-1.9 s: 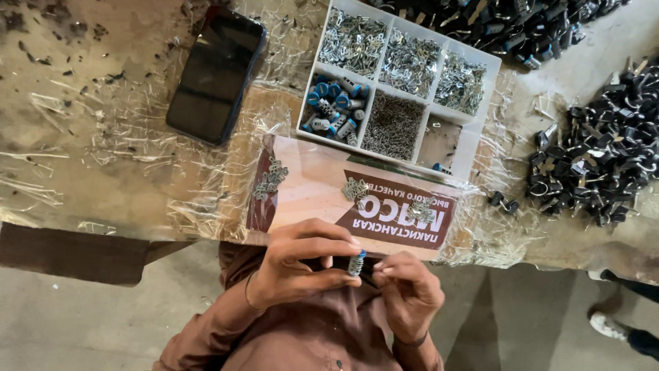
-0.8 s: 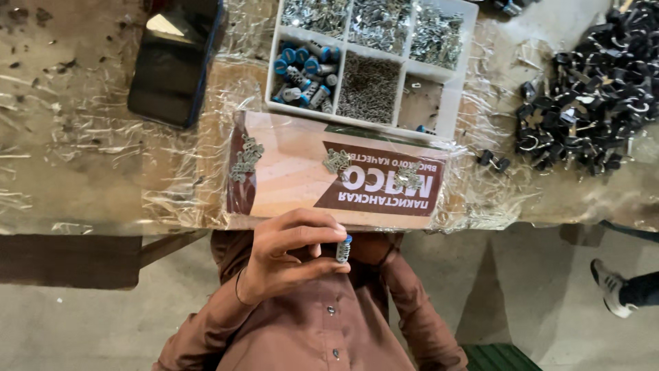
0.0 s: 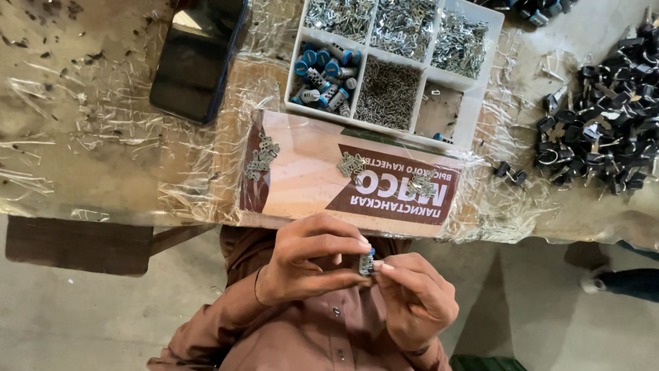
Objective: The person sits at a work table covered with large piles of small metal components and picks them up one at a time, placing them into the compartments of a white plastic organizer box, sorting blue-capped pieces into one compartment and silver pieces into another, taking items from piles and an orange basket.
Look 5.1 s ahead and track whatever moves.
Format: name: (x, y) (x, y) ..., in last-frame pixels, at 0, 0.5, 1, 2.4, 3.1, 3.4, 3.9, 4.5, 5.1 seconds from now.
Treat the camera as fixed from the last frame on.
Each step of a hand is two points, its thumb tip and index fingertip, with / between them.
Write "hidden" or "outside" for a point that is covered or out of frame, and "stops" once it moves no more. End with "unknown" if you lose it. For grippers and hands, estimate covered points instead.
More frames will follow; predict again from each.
grey lock cylinder with blue cap: (367, 262) (368, 256) (383, 242) (358, 242) hidden hidden hidden hidden hidden
black-headed keys on a ring: (510, 173) (510, 173) (510, 173) (372, 249) hidden hidden hidden hidden hidden
left hand: (362, 280)/(364, 246) (366, 271)/(367, 238) (366, 250)/(382, 232) (345, 242)/(354, 230) (308, 215)/(300, 199) (318, 220)/(308, 201) (347, 240)/(341, 221) (342, 238)/(338, 219) (329, 171)/(336, 157)
right hand: (376, 268)/(386, 262) (382, 267)/(388, 249) (462, 212)/(464, 214) (369, 242)/(375, 233) (519, 146)/(547, 100) (420, 243)/(425, 230) (372, 230)/(378, 222) (387, 250)/(393, 244) (435, 200)/(439, 192)

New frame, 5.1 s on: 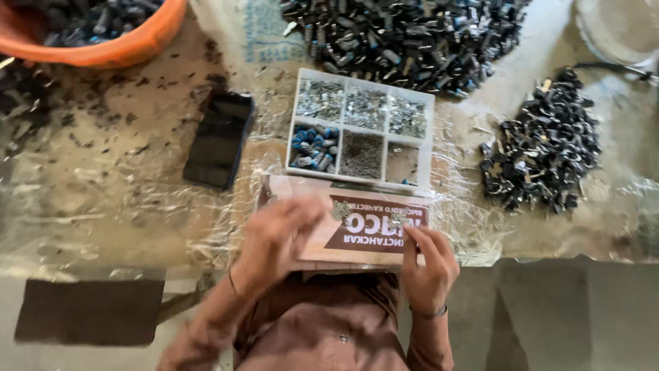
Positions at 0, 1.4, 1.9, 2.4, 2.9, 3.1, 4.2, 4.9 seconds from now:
grey lock cylinder with blue cap: hidden (358, 163) (348, 143) (350, 144) (352, 144) (350, 144) (351, 149) (353, 151)
left hand: (322, 218)/(326, 207) (368, 174)/(360, 146) (351, 156)/(345, 127) (353, 158)/(351, 127) (355, 156)/(351, 128) (354, 155)/(350, 127) (359, 155)/(351, 132) (362, 160)/(354, 134)
right hand: (410, 235)/(411, 228) (390, 166)/(389, 155) (369, 156)/(371, 143) (369, 148)/(371, 143) (363, 151)/(366, 143) (355, 152)/(360, 140) (367, 146)/(366, 148) (370, 147)/(367, 153)

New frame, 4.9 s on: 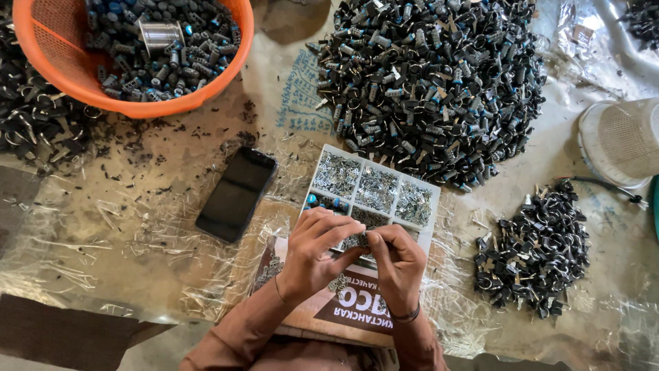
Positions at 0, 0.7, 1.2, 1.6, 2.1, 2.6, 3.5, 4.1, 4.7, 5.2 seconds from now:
right hand: (373, 234)/(369, 238) (365, 229)/(366, 218) (375, 237)/(375, 234) (371, 238)/(368, 234) (374, 238)/(369, 238) (373, 235)/(369, 235) (369, 230)/(372, 225) (378, 237)/(374, 233) (372, 237)/(369, 238) (371, 237)/(370, 239)

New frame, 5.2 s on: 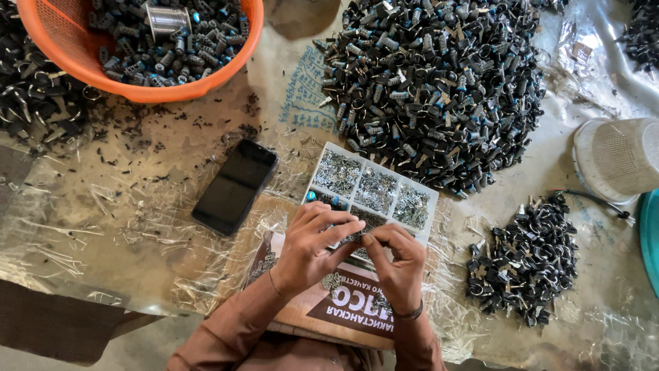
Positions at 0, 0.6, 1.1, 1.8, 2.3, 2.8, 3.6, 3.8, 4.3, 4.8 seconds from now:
right hand: (367, 237)/(367, 240) (382, 234)/(378, 237) (366, 235)/(368, 231) (367, 230)/(369, 222) (363, 220)/(367, 219) (366, 237)/(369, 232) (374, 228)/(377, 219) (364, 219)/(370, 216) (372, 232)/(375, 229) (364, 242)/(367, 240)

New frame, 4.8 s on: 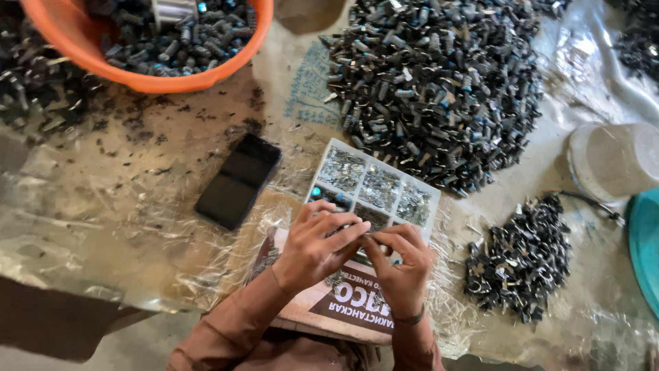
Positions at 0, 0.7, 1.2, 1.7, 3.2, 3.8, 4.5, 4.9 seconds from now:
grey lock cylinder with blue cap: (359, 236) (358, 243) (357, 242) (331, 278) (355, 345) (355, 342) (357, 363) (350, 366)
black-headed keys on a ring: hidden hidden (456, 320) (442, 322) (430, 307) stops
left hand: (359, 242)/(366, 222) (357, 254)/(356, 236) (359, 252)/(356, 235) (336, 293)/(327, 273) (353, 355)/(357, 333) (353, 352)/(359, 330) outside/(361, 351) outside/(352, 352)
right hand: (367, 238)/(371, 236) (491, 233)/(498, 229) (472, 309)/(473, 308) (438, 311)/(445, 307) (361, 348)/(365, 347) (408, 337)/(415, 332) (367, 363)/(368, 359) (348, 355)/(353, 339)

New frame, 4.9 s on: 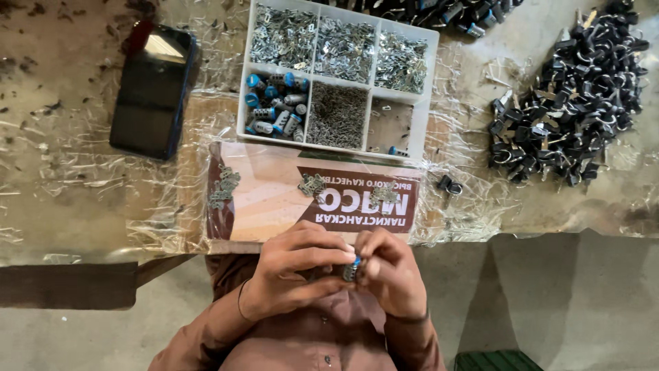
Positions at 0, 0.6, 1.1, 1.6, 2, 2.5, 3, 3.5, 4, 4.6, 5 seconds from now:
grey lock cylinder with blue cap: (351, 269) (300, 244) (309, 250) (328, 259) (337, 266) (338, 269) (333, 264) (338, 271) (344, 274) (334, 267) (348, 268)
left hand: (345, 281)/(349, 255) (304, 257)/(293, 227) (312, 265)/(305, 236) (329, 277)/(325, 248) (333, 279)/(335, 251) (336, 283)/(333, 251) (333, 282)/(328, 250) (336, 285)/(334, 256) (342, 287)/(343, 263) (334, 282)/(333, 254) (339, 282)/(347, 253)
right hand: (355, 256)/(358, 239) (328, 246)/(336, 216) (334, 249)/(344, 227) (361, 270)/(362, 264) (352, 285)/(355, 269) (354, 286)/(352, 280) (372, 260)/(383, 255) (354, 274)/(359, 268) (355, 279)/(361, 260) (364, 261)/(368, 251) (369, 277)/(374, 275)

